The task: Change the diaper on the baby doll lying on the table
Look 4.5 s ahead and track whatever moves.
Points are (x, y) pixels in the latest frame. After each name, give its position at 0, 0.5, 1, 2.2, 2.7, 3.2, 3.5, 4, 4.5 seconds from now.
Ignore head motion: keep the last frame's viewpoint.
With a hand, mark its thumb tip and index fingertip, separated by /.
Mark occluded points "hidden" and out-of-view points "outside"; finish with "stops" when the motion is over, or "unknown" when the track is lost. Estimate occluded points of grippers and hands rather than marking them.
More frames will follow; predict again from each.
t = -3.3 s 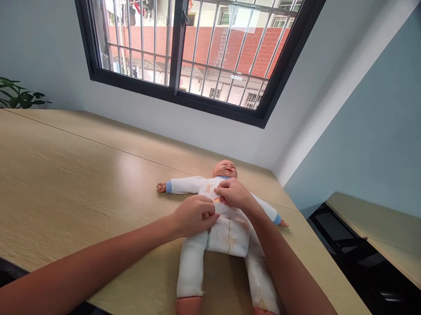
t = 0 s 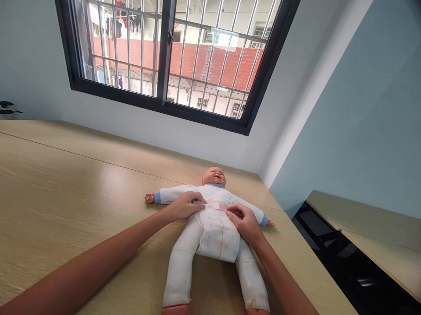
white printed diaper: (219, 232) (222, 238) (220, 241) (219, 246) (219, 246) (220, 246) (220, 243) (218, 241) (218, 240)
left hand: (206, 206)/(204, 207) (203, 209)/(214, 208) (223, 238)/(228, 223) (229, 229)/(234, 228) (231, 230)/(236, 231) unknown
right hand: (226, 212)/(226, 212) (230, 215)/(227, 216) (235, 212)/(239, 218) (248, 215)/(248, 218) (245, 212)/(248, 215) (229, 214)/(226, 218) (235, 208)/(231, 213) (223, 218)/(218, 223) (231, 214)/(231, 220)

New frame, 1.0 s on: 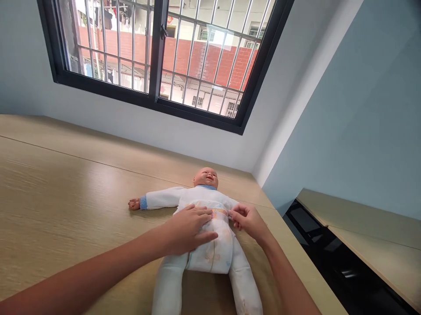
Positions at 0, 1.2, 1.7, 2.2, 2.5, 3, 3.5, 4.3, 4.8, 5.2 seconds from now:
white printed diaper: (212, 241) (211, 246) (212, 246) (212, 246) (212, 243) (211, 241) (210, 240) (212, 231) (210, 234) (201, 228)
left hand: (214, 238)/(220, 222) (222, 228)/(227, 227) (223, 229)/(228, 230) unknown
right hand: (228, 211)/(231, 217) (241, 213)/(241, 217) (237, 211)/(240, 214) (221, 213)/(219, 217) (228, 207)/(224, 212) (216, 218)/(211, 222) (224, 213)/(223, 220) (223, 223)/(232, 229) (222, 226)/(231, 229) (217, 223)/(223, 227)

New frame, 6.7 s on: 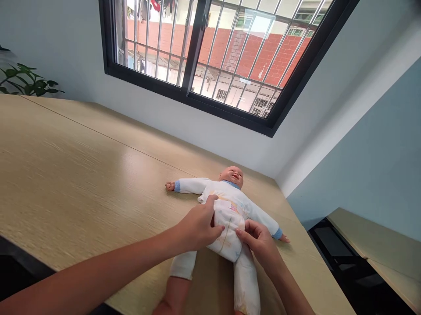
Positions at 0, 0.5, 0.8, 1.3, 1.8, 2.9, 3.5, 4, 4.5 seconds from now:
left hand: (222, 227)/(220, 201) (223, 229)/(220, 207) (220, 233)/(224, 208) (203, 196)/(205, 198) (211, 201)/(214, 198) (207, 201)/(206, 203) (190, 196)/(193, 197) (200, 200)/(199, 202) (199, 200)/(199, 196)
right hand: (236, 229)/(244, 238) (236, 229)/(244, 238) (236, 229)/(244, 238) (242, 225)/(255, 243) (241, 224)/(253, 242) stops

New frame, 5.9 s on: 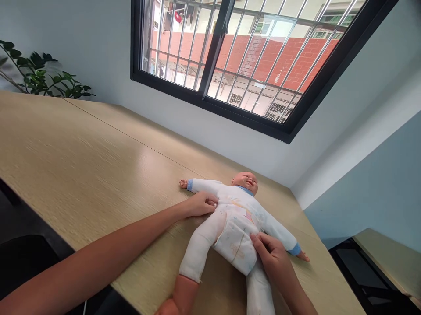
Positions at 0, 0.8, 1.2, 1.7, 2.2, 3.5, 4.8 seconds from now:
right hand: (251, 235)/(263, 253) (252, 235)/(263, 252) (252, 236)/(263, 253) (252, 235)/(263, 253) (253, 234)/(263, 252) (254, 233)/(265, 253) (267, 235)/(268, 241)

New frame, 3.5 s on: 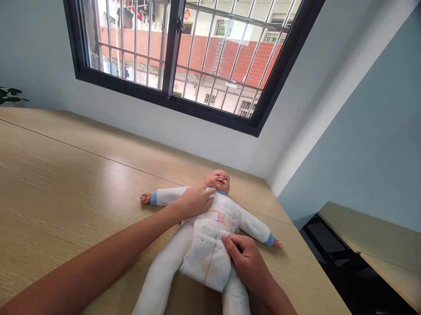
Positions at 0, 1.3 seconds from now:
left hand: (211, 198)/(213, 195) (203, 224)/(197, 223)
right hand: (224, 237)/(237, 256) (237, 237)/(240, 241)

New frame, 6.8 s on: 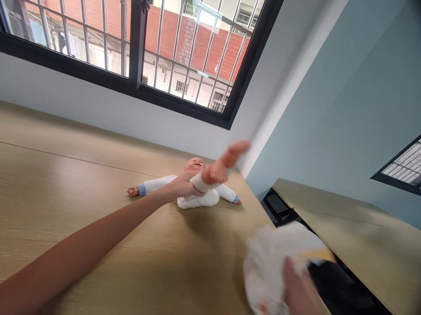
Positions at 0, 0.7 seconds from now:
baby doll in white outfit: (197, 187) (187, 188)
left hand: (203, 194)/(206, 185) (196, 188)/(203, 175)

